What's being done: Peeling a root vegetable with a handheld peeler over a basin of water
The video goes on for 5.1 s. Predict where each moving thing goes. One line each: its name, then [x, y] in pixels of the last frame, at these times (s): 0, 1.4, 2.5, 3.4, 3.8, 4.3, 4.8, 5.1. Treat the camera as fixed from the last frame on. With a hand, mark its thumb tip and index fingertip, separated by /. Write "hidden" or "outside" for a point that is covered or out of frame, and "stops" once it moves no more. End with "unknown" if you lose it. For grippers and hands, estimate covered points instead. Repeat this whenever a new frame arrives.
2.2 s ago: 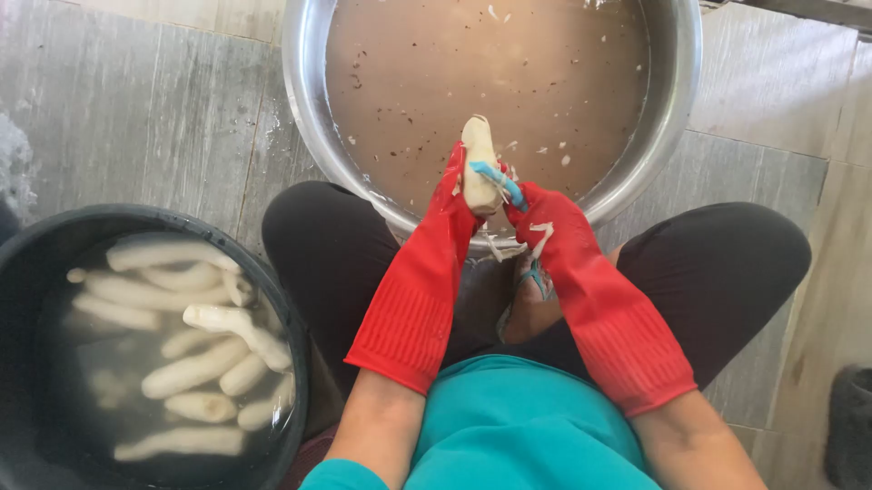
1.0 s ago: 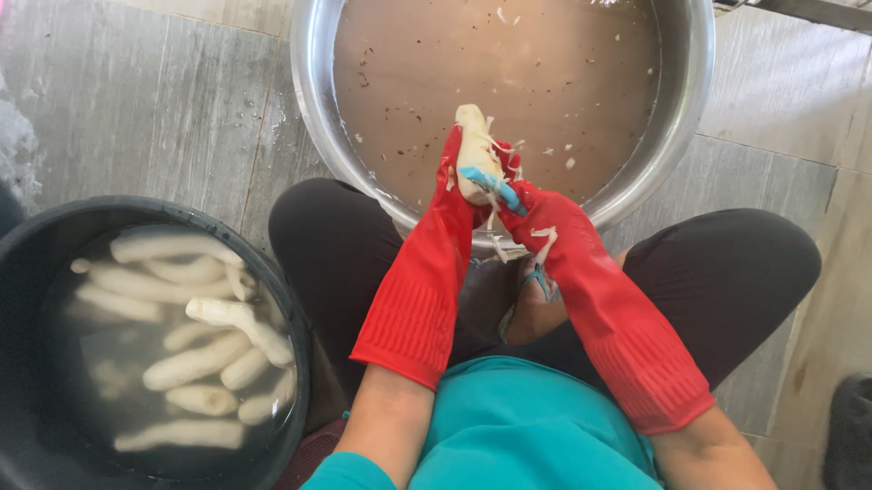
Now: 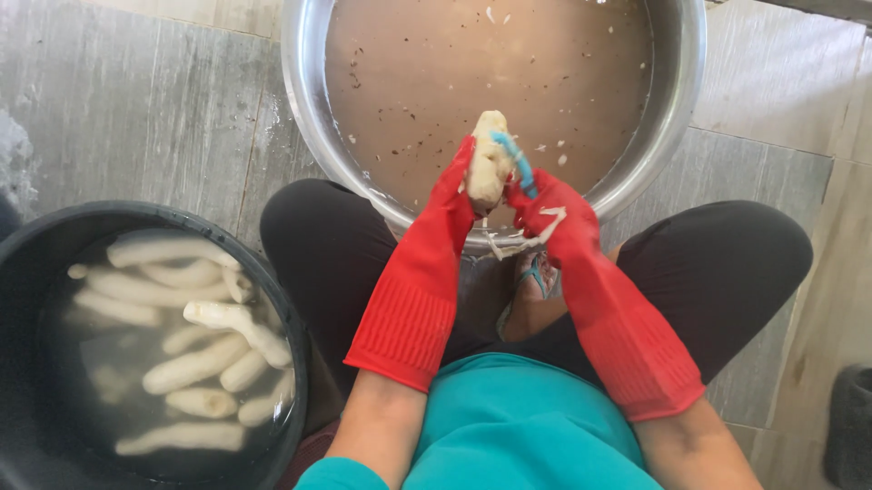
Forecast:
pale root vegetable: [488, 162] [484, 181] [491, 176] [492, 180] [501, 180] [498, 185] stops
blue handheld peeler: [518, 159] [500, 178] [509, 172] [512, 163] [531, 148] [523, 156] [509, 179] [510, 170]
left hand: [457, 144]/[490, 146] [463, 160]/[476, 162] [482, 167]/[487, 170] [494, 172]/[497, 177] [502, 176]/[506, 171] [511, 174]/[502, 167] [505, 185]/[485, 172] [508, 183]/[485, 168]
right hand: [497, 189]/[513, 190] [503, 210]/[510, 210] [508, 202]/[514, 210] [516, 189]/[526, 188] [528, 176]/[539, 185] [526, 189]/[533, 186] [523, 201]/[532, 197] [523, 195]/[531, 194]

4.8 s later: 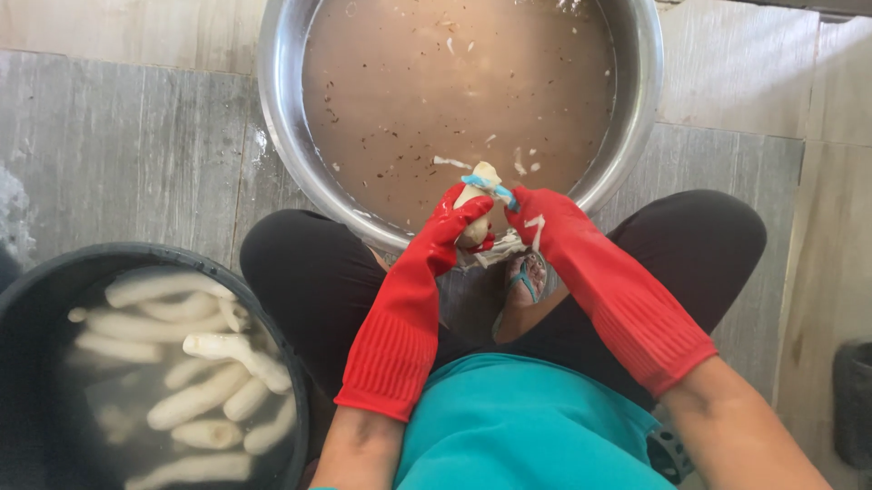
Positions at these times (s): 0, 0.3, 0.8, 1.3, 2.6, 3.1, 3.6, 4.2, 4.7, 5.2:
blue handheld peeler: [493, 189] [493, 180] [517, 155] [517, 159] [501, 175] [509, 169] [488, 194] [516, 170] [486, 197] [506, 163]
left hand: [487, 196]/[469, 184] [490, 194]/[468, 180] [493, 207]/[469, 185] [493, 207]/[474, 180] [451, 165]/[483, 179] [462, 183]/[484, 182] [456, 187]/[470, 180] [464, 185]/[495, 192] [467, 175]/[475, 182] [450, 170]/[474, 176]
right hand: [509, 210]/[518, 204] [508, 203]/[517, 201] [519, 175]/[523, 198] [519, 187]/[527, 200] [494, 199]/[505, 205] [510, 195]/[524, 199] [496, 217]/[508, 212] [521, 202]/[525, 212] [490, 219]/[497, 221] [501, 188]/[514, 196]

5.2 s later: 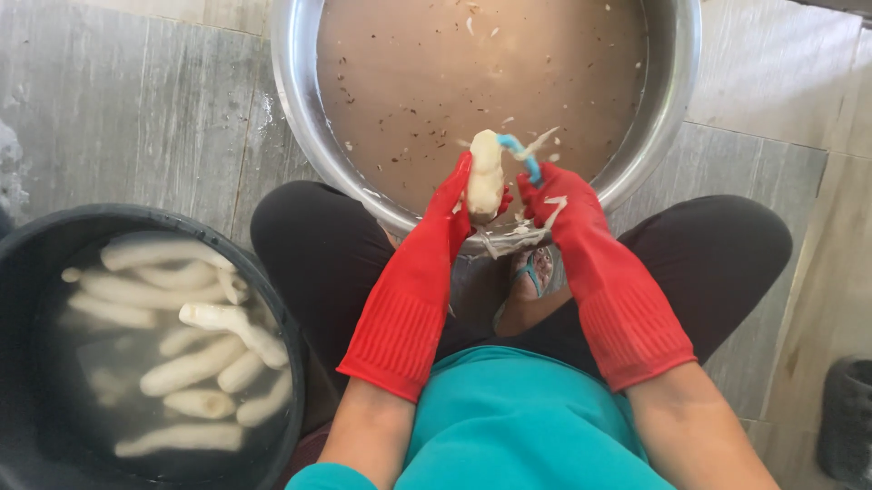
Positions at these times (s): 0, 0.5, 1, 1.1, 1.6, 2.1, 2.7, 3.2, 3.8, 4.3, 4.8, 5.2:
pale root vegetable: [485, 176] [491, 187] [489, 191] [492, 192] [487, 191] [481, 165] [485, 164] [449, 174] [456, 169] [478, 167] [498, 158] [493, 162]
blue handheld peeler: [523, 154] [501, 195] [501, 191] [504, 186] [502, 179] [516, 170] [498, 178] [540, 137] [527, 143] [580, 186] [559, 137] [508, 158]
left hand: [465, 156]/[489, 164] [472, 180]/[488, 170] [472, 176]/[480, 182] [482, 174]/[481, 180] [473, 180]/[476, 182] [466, 153]/[481, 149] [466, 163]/[473, 150] [448, 161]/[429, 161] [455, 158]/[453, 160] [486, 156]/[465, 152] [481, 143]/[503, 149] [474, 144]/[496, 157]
right hand: [516, 179]/[527, 189] [511, 230]/[516, 229] [508, 221]/[515, 223] [518, 210]/[523, 214] [512, 203]/[525, 215] [502, 199]/[516, 202] [503, 205]/[507, 207] [526, 172]/[541, 157] [536, 163]/[537, 159] [596, 210]/[605, 231] [554, 174]/[564, 165] [517, 188]/[526, 179]

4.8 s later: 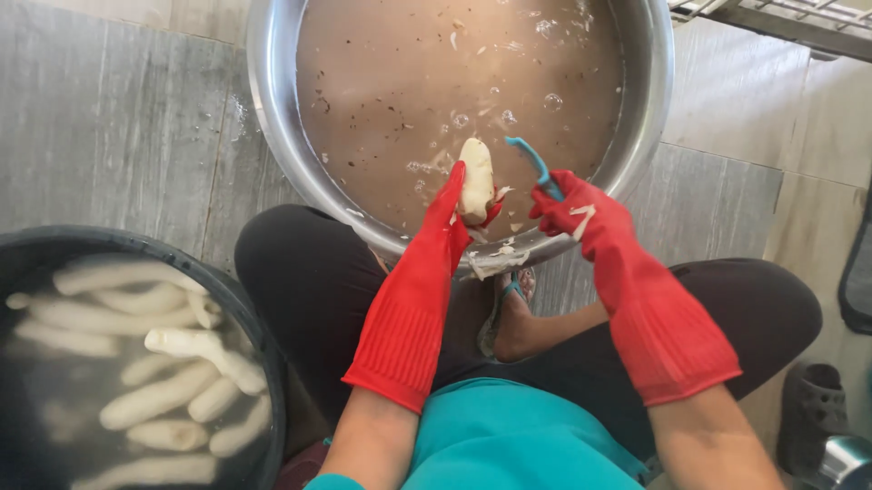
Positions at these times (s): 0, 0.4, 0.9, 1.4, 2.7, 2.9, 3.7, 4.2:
pale root vegetable: [476, 181] [470, 185] [482, 191] [476, 194] [472, 177] [474, 181] [505, 195] [488, 185]
blue handheld peeler: [534, 161] [485, 181] [509, 158] [504, 164] [497, 187] [506, 174] [544, 142] [513, 161]
left hand: [459, 167]/[480, 171] [451, 168]/[472, 179] [470, 171]/[488, 184] [462, 177]/[479, 188] [439, 197]/[470, 170] [452, 175]/[483, 151] [492, 180]/[515, 202] [481, 179]/[501, 197]
right hand: [531, 198]/[540, 187] [495, 209]/[503, 200] [518, 186]/[528, 170] [519, 188]/[520, 176] [506, 219]/[508, 222] [509, 217]/[511, 219] [538, 182]/[544, 193] [525, 189]/[534, 194]

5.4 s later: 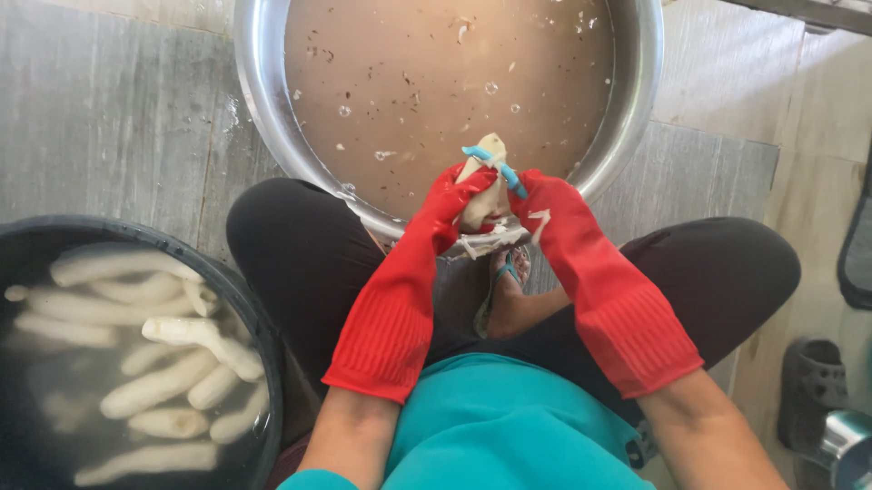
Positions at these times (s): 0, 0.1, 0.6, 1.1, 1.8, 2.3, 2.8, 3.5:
pale root vegetable: [484, 185] [483, 185] [479, 188] [482, 182] [476, 194] [475, 193] [477, 195] [478, 238]
blue handheld peeler: [497, 166] [506, 160] [498, 170] [510, 153] [524, 143] [517, 154] [512, 154] [488, 177]
left hand: [497, 170]/[486, 169] [500, 173]/[488, 173] [495, 186]/[485, 181] [501, 184]/[478, 173] [499, 188]/[485, 169] [464, 159]/[481, 172] [489, 170]/[489, 165] [488, 180]/[484, 172]
right hand: [506, 196]/[521, 195] [515, 187]/[528, 189] [512, 198]/[518, 195] [520, 191]/[525, 191] [518, 176]/[528, 189] [513, 185]/[519, 191] [521, 187]/[530, 196] [505, 218]/[489, 209]

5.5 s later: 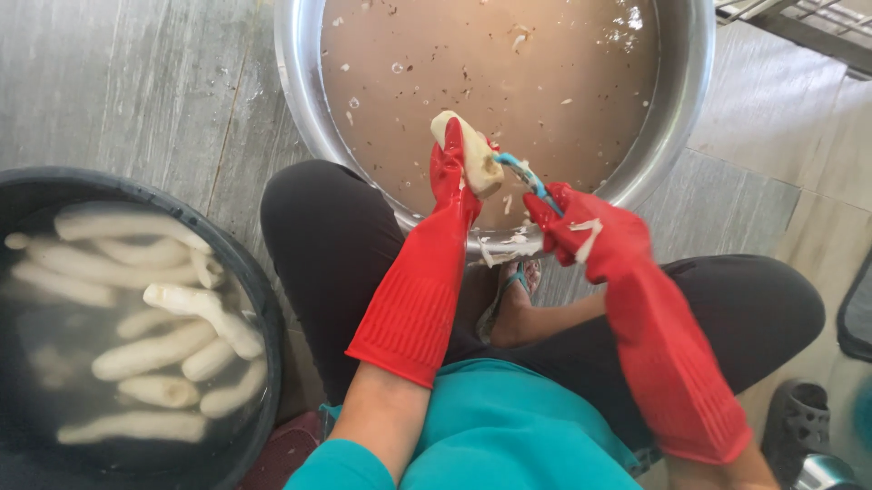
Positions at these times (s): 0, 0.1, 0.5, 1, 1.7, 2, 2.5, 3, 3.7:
pale root vegetable: [469, 152] [467, 152] [471, 137] [463, 145] [486, 157] [501, 180] [491, 174] [501, 191] [486, 188]
blue handheld peeler: [529, 178] [534, 182] [527, 184] [514, 182] [501, 162] [537, 139] [513, 150] [541, 139] [495, 178]
left hand: [489, 173]/[482, 167] [474, 157]/[464, 158] [474, 170]/[466, 173] [487, 147]/[471, 144] [469, 129]/[489, 134] [475, 143]/[496, 140] [489, 139]/[502, 151] [497, 158]/[515, 173] [477, 163]/[489, 162]
right hand: [531, 204]/[541, 211] [545, 203]/[559, 227] [548, 200]/[566, 201] [518, 220]/[535, 220] [522, 194]/[528, 192] [550, 179]/[547, 179] [528, 189]/[536, 182] [558, 171]/[541, 185] [519, 204]/[522, 203]

